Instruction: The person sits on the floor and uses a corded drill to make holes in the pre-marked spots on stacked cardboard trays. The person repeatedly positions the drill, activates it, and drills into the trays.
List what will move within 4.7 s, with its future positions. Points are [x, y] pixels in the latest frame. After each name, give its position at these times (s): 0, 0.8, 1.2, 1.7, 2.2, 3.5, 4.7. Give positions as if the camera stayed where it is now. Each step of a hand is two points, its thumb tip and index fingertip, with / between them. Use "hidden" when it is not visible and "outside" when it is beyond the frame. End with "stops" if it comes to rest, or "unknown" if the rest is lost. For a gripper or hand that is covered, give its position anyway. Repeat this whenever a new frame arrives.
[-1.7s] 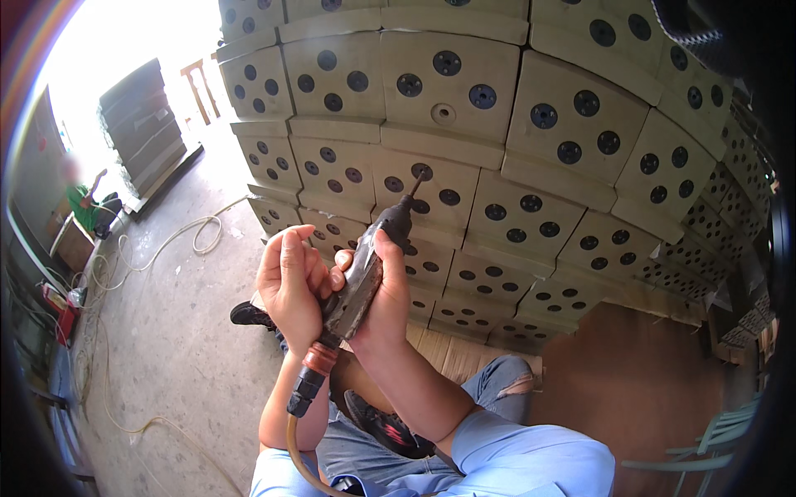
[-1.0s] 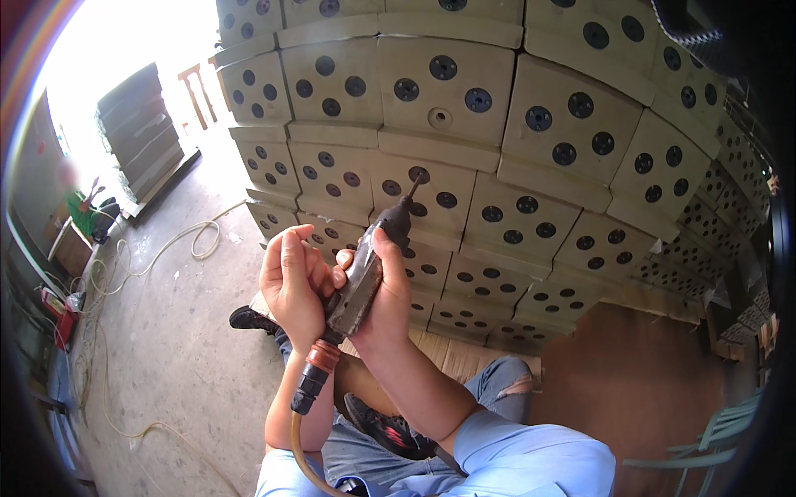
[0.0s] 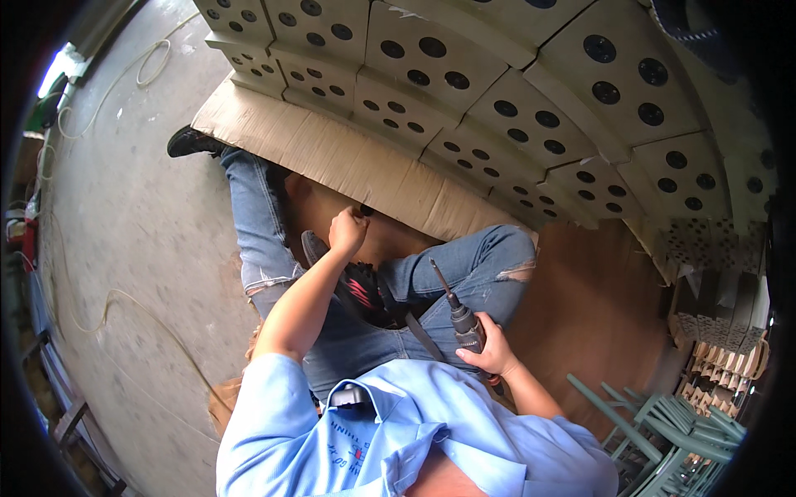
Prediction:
pneumatic screwdriver drill: [471, 335] [468, 326] [465, 326] [464, 327] [464, 325] [464, 326] [526, 332]
black round plastic disc: [364, 210] [355, 217] [350, 220] [375, 205] hidden hidden hidden
left hand: [366, 222]/[358, 217] [355, 212]/[349, 204] [353, 217]/[352, 216] [368, 194]/[382, 203] unknown
right hand: [460, 352]/[468, 323] [455, 345]/[462, 320] [452, 347]/[459, 320] [452, 346]/[457, 318] [450, 343]/[456, 318] [449, 344]/[457, 323] [520, 334]/[525, 321]

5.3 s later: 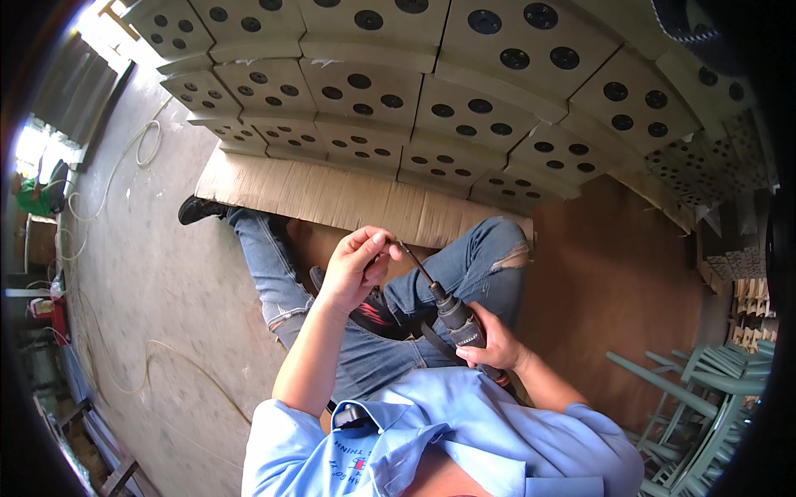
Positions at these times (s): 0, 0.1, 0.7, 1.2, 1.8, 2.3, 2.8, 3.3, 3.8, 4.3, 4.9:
pneumatic screwdriver drill: [468, 332] [468, 331] [475, 326] [463, 322] [467, 311] [463, 311] stops
left hand: [377, 234]/[388, 238] [374, 234]/[390, 232] [378, 248]/[371, 241] [275, 374]/[274, 378] [390, 443]/[384, 436] [366, 406]/[356, 403] [367, 403]/[363, 401] [368, 405]/[363, 401] [366, 412]/[357, 407] [354, 403]/[357, 410] [352, 408]/[361, 409]
right hand: [459, 353]/[455, 323] [460, 352]/[457, 321] [467, 345]/[466, 317] [457, 331]/[455, 311] [460, 316]/[462, 303] [458, 321]/[458, 302] stops

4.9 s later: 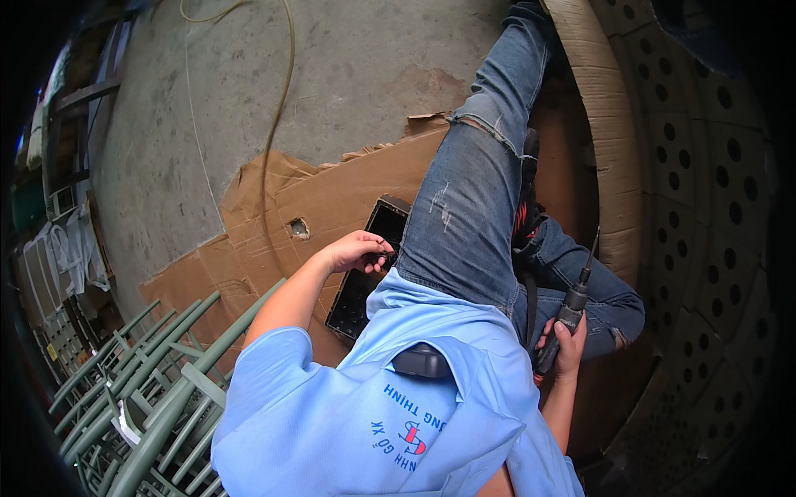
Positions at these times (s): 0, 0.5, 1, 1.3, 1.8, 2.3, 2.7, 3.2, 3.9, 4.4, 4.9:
pneumatic screwdriver drill: [567, 319] [567, 319] [559, 323] [566, 325] [569, 318] [567, 317] [570, 321] [666, 415] [693, 388] [697, 382] [705, 375]
handful of black screws: [372, 257] [368, 254] [398, 201] [550, 178] [588, 199] [585, 201] [601, 209] [729, 325] [730, 318] [723, 303] [716, 287]
left hand: [385, 245]/[390, 254] [380, 237]/[385, 248] [403, 182]/[419, 178] [566, 159]/[576, 165] [611, 177]/[607, 201] [612, 184]/[599, 211] [632, 199]/[613, 222] [750, 328]/[738, 342] [748, 326]/[736, 333] [746, 325]/[731, 329] [732, 286]/[725, 293]
right hand: [559, 323]/[566, 309] [558, 323]/[566, 308] [547, 324]/[559, 309] [548, 341]/[564, 312] [553, 332]/[566, 305] [551, 332]/[566, 302] [557, 334]/[566, 307] [667, 432]/[669, 393] [695, 400]/[697, 377] [705, 390]/[719, 355] [715, 381]/[727, 351]

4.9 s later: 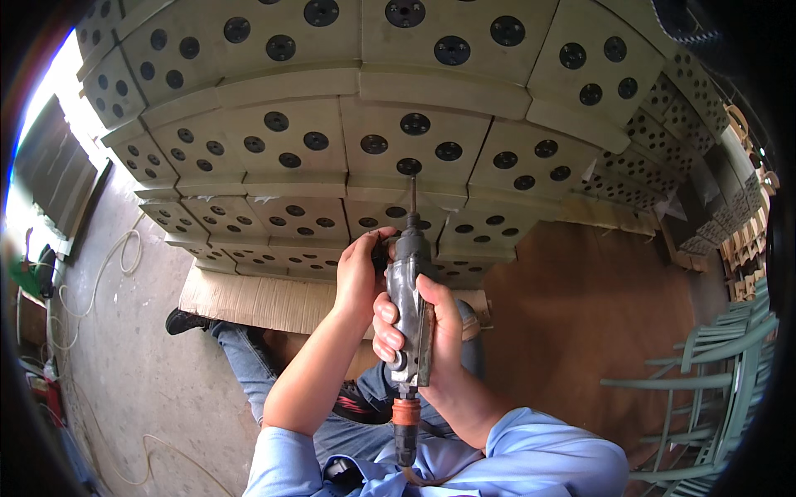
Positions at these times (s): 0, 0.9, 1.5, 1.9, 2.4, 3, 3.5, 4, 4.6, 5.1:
pneumatic screwdriver drill: [410, 307] [414, 366] [414, 345] [382, 327] [373, 323] [353, 319] [352, 307] [356, 304] [356, 310] [350, 310]
black round plastic disc: [373, 144] [373, 144] [373, 144] [373, 144] [373, 144] [373, 144] [376, 155] [367, 162] [357, 156] [368, 150]
handful of black screws: [379, 253] [344, 249] [365, 222] [371, 192] hidden hidden [340, 220] hidden hidden hidden
left hand: [376, 230]/[391, 230] [332, 215]/[355, 218] [357, 185]/[379, 188] [365, 157]/[390, 163] [364, 149]/[388, 154] [347, 181]/[362, 182] [336, 185]/[345, 189] [352, 167]/[362, 176] [351, 162]/[345, 161] [348, 158]/[364, 148]
right hand: [428, 276]/[387, 275] [411, 377]/[396, 353] [440, 327]/[398, 355] [414, 295]/[359, 300] [410, 286]/[356, 324] [374, 281]/[324, 288] [375, 269]/[325, 270] [377, 270]/[332, 276] [370, 279]/[329, 310] [358, 278]/[334, 297]

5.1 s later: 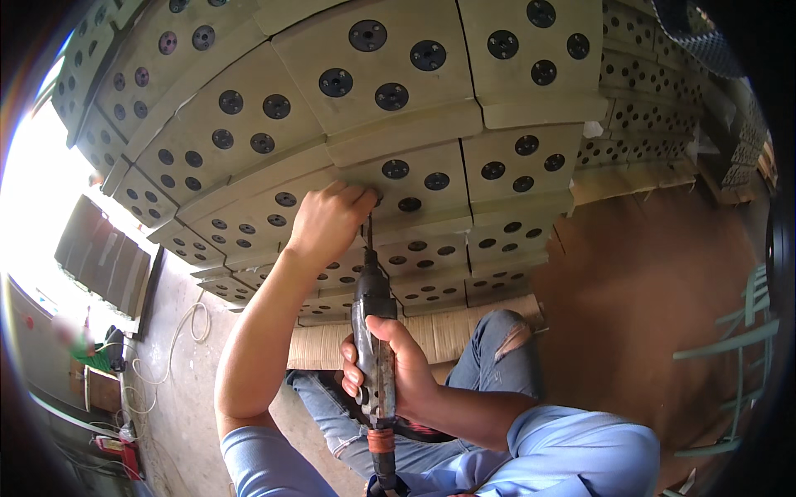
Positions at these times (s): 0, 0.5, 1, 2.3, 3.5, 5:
pneumatic screwdriver drill: [374, 344] [374, 344] [371, 342] [371, 331] [440, 403] [457, 349]
handful of black screws: hidden hidden hidden hidden [364, 348] [420, 217]
left hand: [355, 213]/[366, 201] [363, 204]/[365, 201] [359, 204]/[362, 201] [332, 315]/[347, 312] [354, 326]/[354, 310] [413, 189]/[423, 187]
right hand: [374, 317]/[361, 335] [373, 317]/[357, 337] [369, 312]/[355, 326] [369, 304]/[352, 324] [433, 418]/[428, 394] [477, 312]/[436, 351]

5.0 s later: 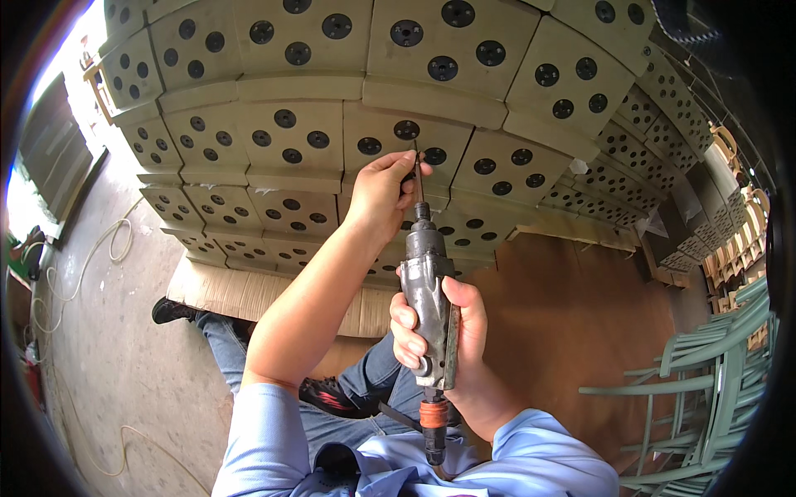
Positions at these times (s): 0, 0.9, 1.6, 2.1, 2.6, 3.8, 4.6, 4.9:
pneumatic screwdriver drill: [430, 307] [412, 303] [408, 274] [409, 268] [434, 330] [461, 327] [451, 310] [447, 298]
handful of black screws: [407, 183] [378, 186] [358, 209] [360, 207] [365, 205] [423, 207] [431, 198] [421, 211]
left hand: [411, 154]/[419, 157] [374, 164]/[384, 164] [354, 181]/[363, 170] [352, 180]/[362, 175] [358, 177]/[363, 179] [430, 178]/[433, 188] [432, 173]/[440, 184] [420, 186]/[430, 195]
right hand: [457, 275]/[409, 305] [442, 260]/[383, 260] [427, 231]/[391, 245] [428, 226]/[392, 237] [432, 326]/[417, 317] [476, 312]/[444, 335] [470, 281]/[424, 278] [463, 268]/[423, 266]

